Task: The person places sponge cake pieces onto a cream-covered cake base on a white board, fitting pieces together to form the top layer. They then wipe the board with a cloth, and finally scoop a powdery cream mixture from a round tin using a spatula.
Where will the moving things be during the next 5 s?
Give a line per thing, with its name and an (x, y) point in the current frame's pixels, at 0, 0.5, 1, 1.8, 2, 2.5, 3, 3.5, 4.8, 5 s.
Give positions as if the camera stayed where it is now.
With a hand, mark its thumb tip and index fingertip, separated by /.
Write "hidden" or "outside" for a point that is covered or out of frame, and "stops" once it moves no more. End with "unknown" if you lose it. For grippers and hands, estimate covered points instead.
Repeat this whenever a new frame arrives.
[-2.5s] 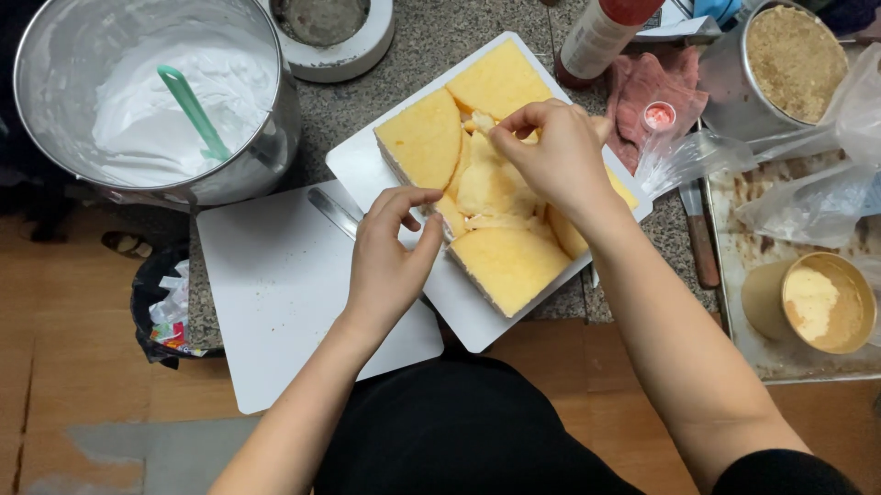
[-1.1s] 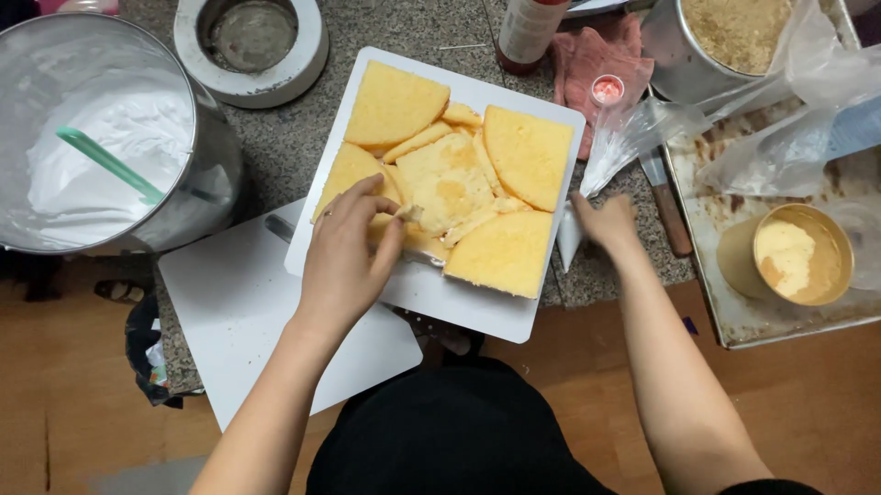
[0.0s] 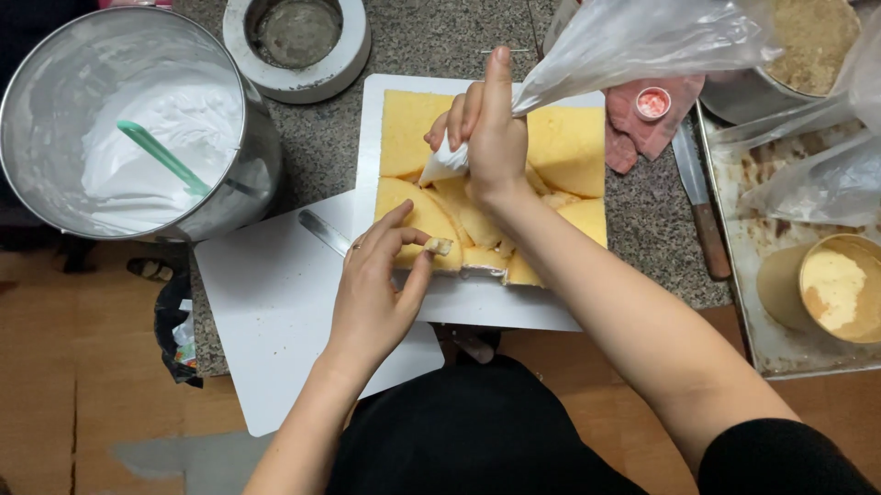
small sponge cake strip: (438, 246) (448, 253) (435, 184) (433, 195) (431, 198) (431, 198) (417, 198) (405, 197) (399, 211) (399, 211)
piping bag of white cream: (530, 96) (523, 108) (721, 152) (723, 213) (697, 201) (681, 173) stops
left hand: (428, 261)/(423, 248) (437, 268)/(434, 255) (420, 188)/(418, 184) (401, 203)/(408, 190) (369, 229)/(365, 195) (363, 268)/(347, 251) (367, 263)/(350, 245) (365, 255)/(344, 228) (386, 260)/(356, 214) (339, 267)/(312, 232)
right hand: (508, 56)/(479, 131) (499, 60)/(479, 138) (804, 84)/(762, 141) (716, 187)/(708, 185) (646, 206)/(655, 222) (470, 194)/(465, 183) (431, 205)/(432, 194) (424, 207)/(414, 205) (489, 197)/(473, 173) (531, 190)/(529, 179)

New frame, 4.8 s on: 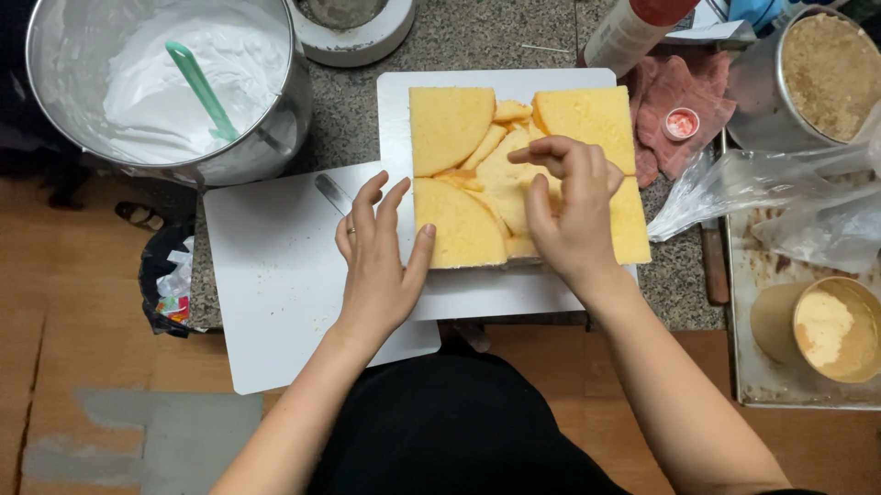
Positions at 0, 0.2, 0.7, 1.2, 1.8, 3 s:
empty white cake board: (310, 278) (310, 278) (310, 278) (334, 268) (283, 339) (292, 302)
metal palette knife: (333, 194) (333, 194) (333, 194) (384, 259) (453, 304) hidden
pink cloth: (679, 110) (679, 110) (679, 110) (679, 110) (679, 110) (657, 126)
left hand: (430, 228)/(407, 178) (380, 229)/(358, 191) (285, 266)/(287, 267) (234, 328)/(204, 332) (207, 425)/(237, 410) (213, 367)/(220, 368)
right hand: (540, 180)/(532, 153) (582, 180)/(585, 167) (583, 277)/(542, 293) (447, 354)/(462, 331) (451, 339)/(468, 321) (646, 167)/(678, 152)

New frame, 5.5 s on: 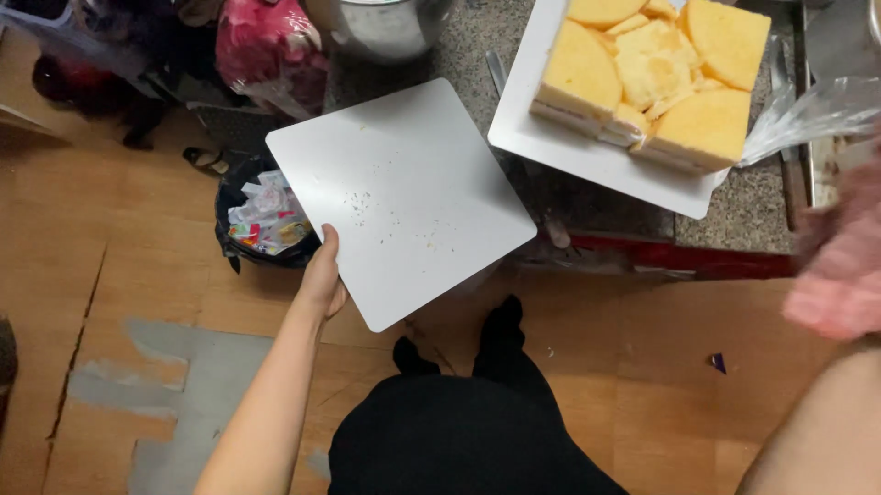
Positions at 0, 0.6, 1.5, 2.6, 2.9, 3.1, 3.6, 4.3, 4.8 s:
empty white cake board: (401, 199) (291, 363) (103, 369) outside (100, 320) (185, 306) (464, 327) (608, 403) (592, 263)
pink cloth: (840, 254) outside (143, 303) (207, 278) (167, 286) (408, 317) (531, 412) (602, 445) (579, 313)
left hand: (324, 226)/(351, 228) (211, 457)/(270, 400) (76, 406)/(34, 395) outside (62, 349)/(18, 334) (104, 326)/(88, 312) (413, 331)/(408, 337) (498, 342)/(500, 339) (424, 336)/(426, 333)
right hand: outside outside (168, 284)/(148, 270) (231, 267)/(239, 248) (218, 303)/(210, 283) (411, 295)/(417, 300) (522, 380)/(524, 354) (598, 424)/(586, 421) (593, 296)/(579, 299)

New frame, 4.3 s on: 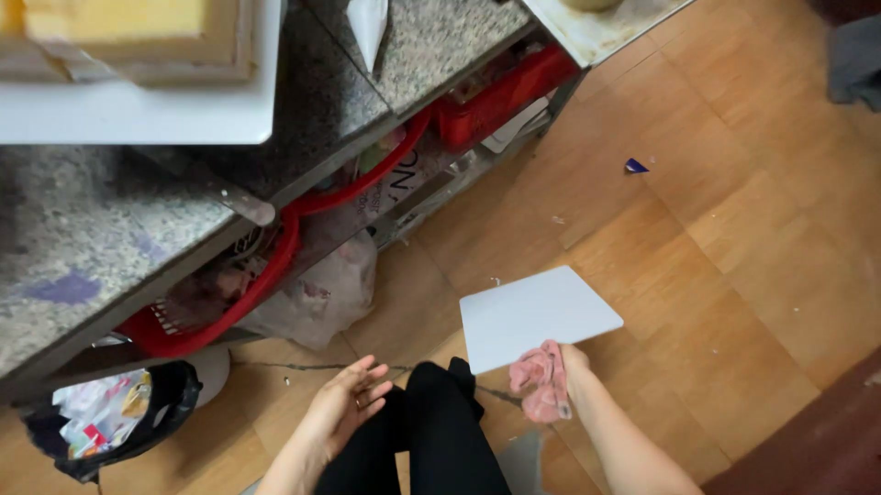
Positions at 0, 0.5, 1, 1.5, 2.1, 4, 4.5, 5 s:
empty white cake board: (537, 316) (440, 183) (426, 192) (426, 192) (463, 277) (463, 204) (464, 207) (470, 206)
pink cloth: (541, 382) (450, 252) (460, 325) (449, 365) (394, 281) (418, 185) (422, 182) (421, 195)
left hand: (361, 371)/(371, 358) (337, 392)/(343, 384) (384, 354)/(404, 360) (429, 333)/(434, 326) (385, 275)/(386, 280) (405, 173)/(412, 174) (416, 169)/(412, 157) (435, 180)/(428, 180)
right hand: (545, 342)/(534, 347) (462, 215)/(457, 226) (466, 289)/(448, 289) (450, 310)/(422, 327) (479, 312)/(487, 329) (481, 242)/(500, 236) (479, 245)/(493, 235) (486, 241)/(496, 240)

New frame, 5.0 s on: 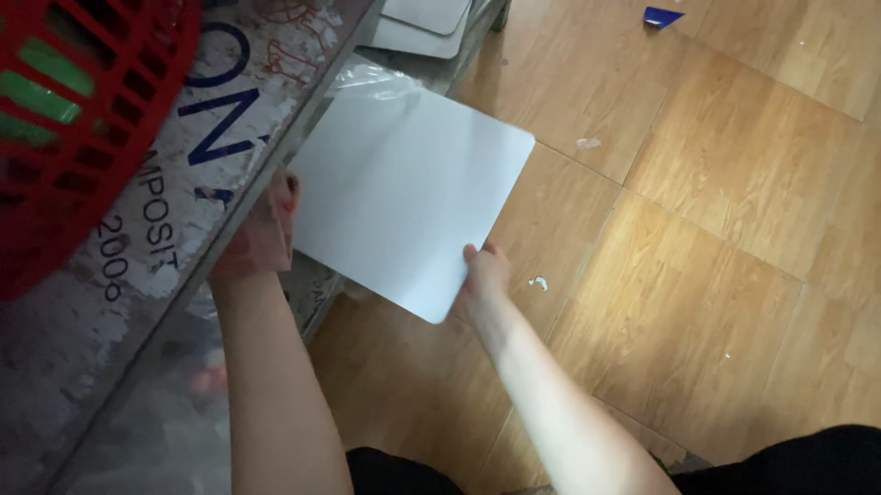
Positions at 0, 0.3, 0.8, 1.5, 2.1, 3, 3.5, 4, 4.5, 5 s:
empty white cake board: (406, 195) (348, 156) (362, 125) hidden hidden hidden hidden hidden hidden hidden
pink cloth: (264, 223) (266, 230) (389, 188) outside hidden hidden hidden hidden hidden hidden
left hand: (279, 174)/(267, 182) (292, 206)/(287, 224) (371, 195)/(366, 213) (641, 390)/(687, 379) unknown
right hand: (463, 243)/(480, 231) (366, 193)/(384, 175) (521, 319)/(509, 308) unknown

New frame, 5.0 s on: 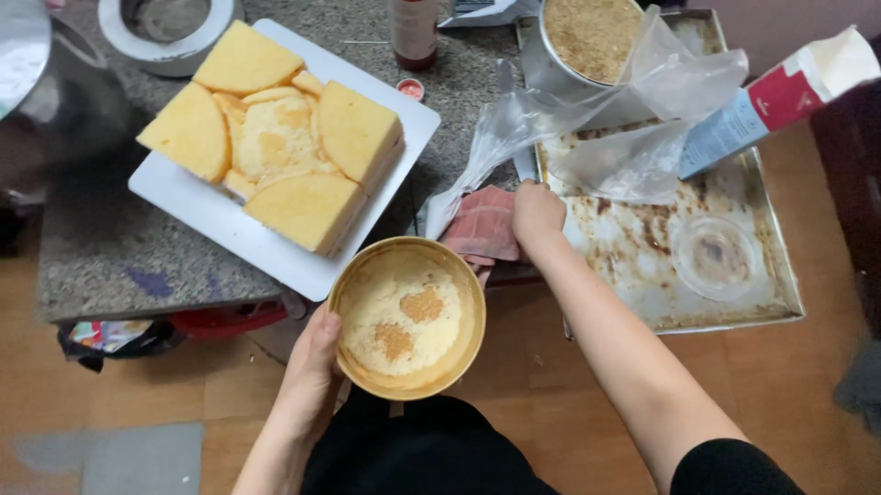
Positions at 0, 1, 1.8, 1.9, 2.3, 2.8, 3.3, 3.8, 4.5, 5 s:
round gold cake tin: (406, 318) (8, 361) (4, 300) (5, 292) (41, 278) (29, 273) (33, 291) outside (96, 242) (98, 258)
long knife with wooden handle: (526, 172) (551, 200) (75, 392) (82, 374) (94, 337) (36, 301) (30, 293) (30, 284) (36, 292) (54, 301)
left hand: (335, 319)/(358, 289) outside/(22, 340) (40, 315)/outside (43, 313)/outside (40, 310)/(16, 259) (9, 297)/(30, 234) (6, 287)/(63, 238) outside/(67, 249) (90, 270)/(80, 240) (88, 266)/(90, 226)
right hand: (526, 195)/(531, 199) (564, 223)/(589, 219) (146, 358)/(166, 353) (147, 341)/(166, 339) (152, 315)/(170, 311) (116, 296)/(134, 283) (109, 285)/(121, 275) (104, 277)/(118, 267) (118, 287)/(126, 263) (127, 290)/(142, 271)

